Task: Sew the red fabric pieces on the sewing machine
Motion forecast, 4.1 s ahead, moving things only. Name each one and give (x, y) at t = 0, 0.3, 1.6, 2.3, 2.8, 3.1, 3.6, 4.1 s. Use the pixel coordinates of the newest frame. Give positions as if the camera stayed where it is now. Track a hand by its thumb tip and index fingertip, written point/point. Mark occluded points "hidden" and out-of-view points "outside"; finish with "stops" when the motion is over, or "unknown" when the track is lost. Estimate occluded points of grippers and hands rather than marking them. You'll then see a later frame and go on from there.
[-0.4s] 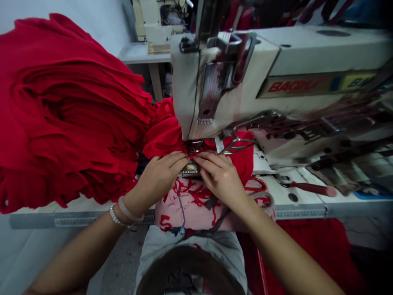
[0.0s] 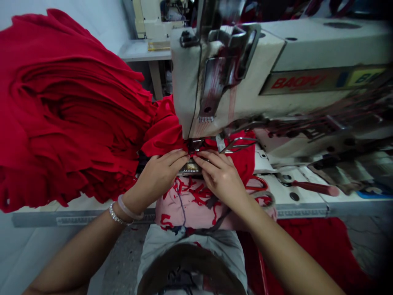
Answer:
red fabric piece: (172, 139) (173, 140) (172, 148) (174, 144) (173, 138) stops
left hand: (178, 166)/(189, 158) (178, 166)/(190, 157) (172, 183)/(167, 180) (145, 178)/(140, 177) (184, 163)/(193, 159) (180, 171)/(189, 159) (185, 173)/(190, 160) (183, 171)/(191, 159)
right hand: (202, 166)/(193, 157) (201, 165)/(194, 156) (249, 183)/(249, 183) (246, 187)/(249, 186) (197, 173)/(192, 165) (205, 173)/(200, 162) (199, 173)/(194, 161) (199, 170)/(194, 160)

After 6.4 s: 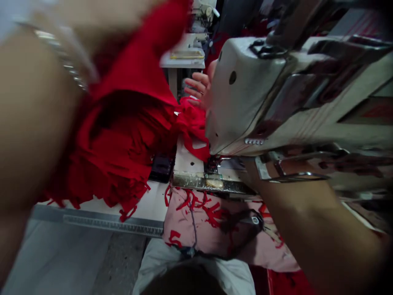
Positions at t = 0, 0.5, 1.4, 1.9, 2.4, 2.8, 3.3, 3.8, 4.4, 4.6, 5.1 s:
red fabric piece: hidden hidden (181, 152) (181, 142) (184, 146) (182, 146) (184, 150) (182, 151) (182, 147) stops

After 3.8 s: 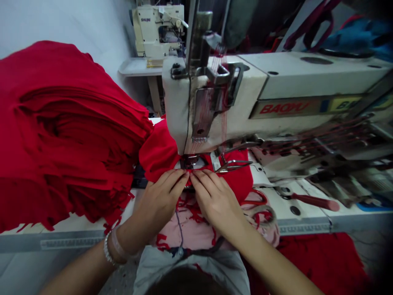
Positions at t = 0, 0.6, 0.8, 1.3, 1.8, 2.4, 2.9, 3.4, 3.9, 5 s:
red fabric piece: (167, 154) (168, 151) (168, 151) (166, 149) (168, 149) (169, 151) (168, 151) (168, 151) (166, 151) (161, 146)
left hand: (173, 188)/(188, 174) (177, 184)/(188, 176) (179, 182)/(188, 174) (155, 179)/(149, 176) (97, 167)/(120, 168) (174, 187)/(183, 174) (180, 191)/(188, 175) (179, 189)/(188, 175) (178, 187)/(187, 174) unknown
right hand: (198, 188)/(191, 175) (196, 182)/(189, 175) (196, 180)/(189, 172) (232, 191)/(232, 190) (268, 189)/(270, 190) (202, 191)/(195, 178) (196, 190)/(190, 179) (196, 188)/(190, 176) (194, 181)/(188, 172) unknown

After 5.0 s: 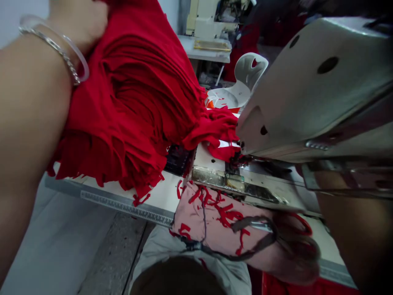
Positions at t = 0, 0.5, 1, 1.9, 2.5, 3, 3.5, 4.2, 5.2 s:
red fabric piece: hidden hidden (230, 141) (225, 152) (221, 160) (222, 148) (221, 145) stops

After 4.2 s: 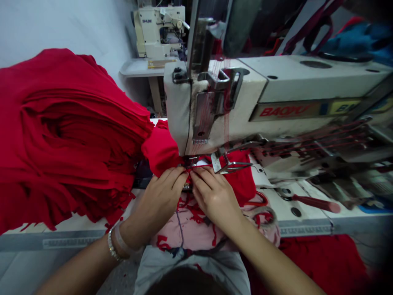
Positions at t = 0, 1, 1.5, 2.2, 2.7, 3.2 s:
left hand: (177, 186)/(186, 174) (179, 182)/(188, 173) (176, 183)/(179, 172) (169, 168)/(176, 167) (182, 191)/(188, 178) (180, 191)/(188, 178)
right hand: (194, 183)/(190, 173) (198, 182)/(190, 173) (207, 202)/(196, 192) (191, 195)/(185, 189) (196, 193)/(190, 181) (197, 193)/(191, 180)

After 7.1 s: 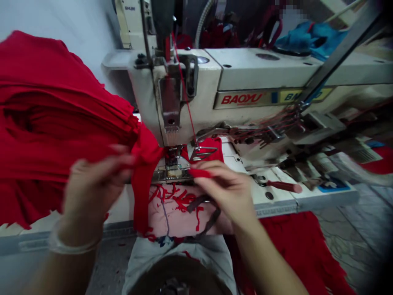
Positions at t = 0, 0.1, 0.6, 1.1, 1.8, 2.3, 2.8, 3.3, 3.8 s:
red fabric piece: (152, 156) (154, 155) (152, 149) (152, 149) (153, 148) (153, 147) (152, 146) (151, 149) (152, 146)
right hand: (214, 177)/(203, 176) (183, 179)/(176, 175) (179, 182)/(174, 171) (178, 180)/(173, 169) (178, 171)/(173, 165) (181, 171)/(173, 163) (182, 185)/(172, 175) (231, 183)/(241, 165) (181, 181)/(177, 170)

